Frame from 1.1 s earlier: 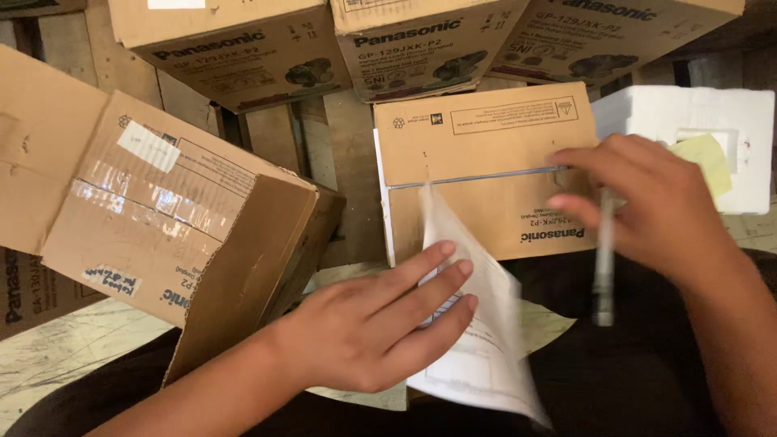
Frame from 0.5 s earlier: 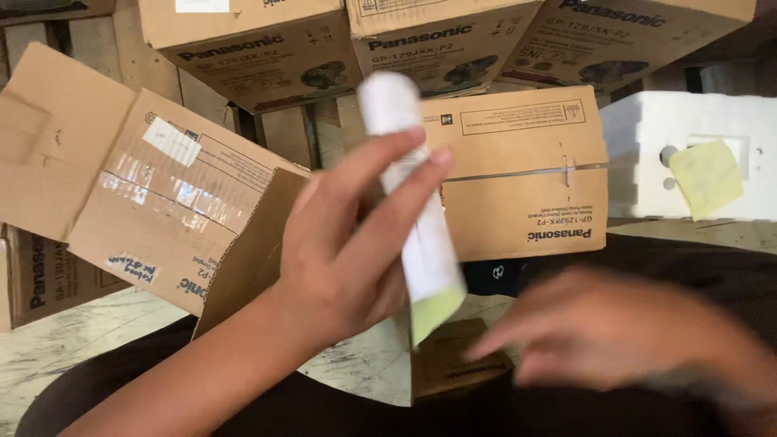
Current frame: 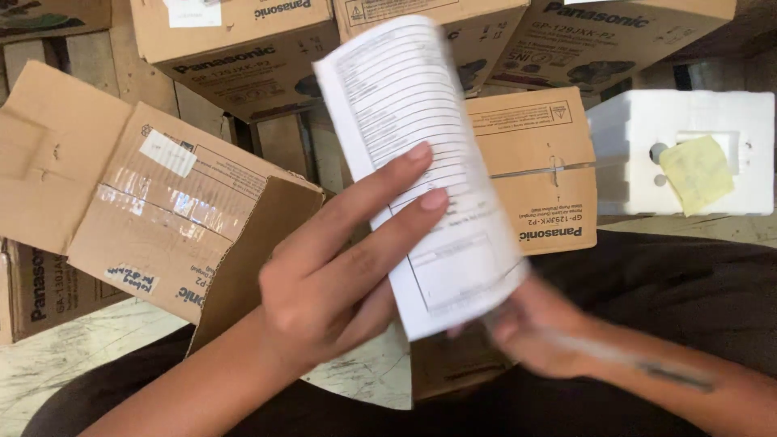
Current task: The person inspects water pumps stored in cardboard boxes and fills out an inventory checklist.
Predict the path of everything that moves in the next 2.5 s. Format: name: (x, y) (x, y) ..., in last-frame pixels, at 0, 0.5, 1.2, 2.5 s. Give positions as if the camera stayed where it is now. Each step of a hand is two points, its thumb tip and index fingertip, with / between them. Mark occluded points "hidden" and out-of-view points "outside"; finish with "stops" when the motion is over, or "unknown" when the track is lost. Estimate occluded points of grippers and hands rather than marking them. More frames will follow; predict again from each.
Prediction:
white paper checklist form: (419, 176) (487, 182) (486, 171) (490, 181)
clear pen with black cap: (619, 356) (608, 295) (596, 226) (519, 233)
left hand: (416, 251)/(432, 201) (420, 266)/(448, 240) (395, 247)/(415, 197) (423, 253)/(421, 201)
right hand: (499, 327)/(460, 289) (772, 173)/(731, 117) (484, 226)/(504, 219) (440, 234)/(462, 235)

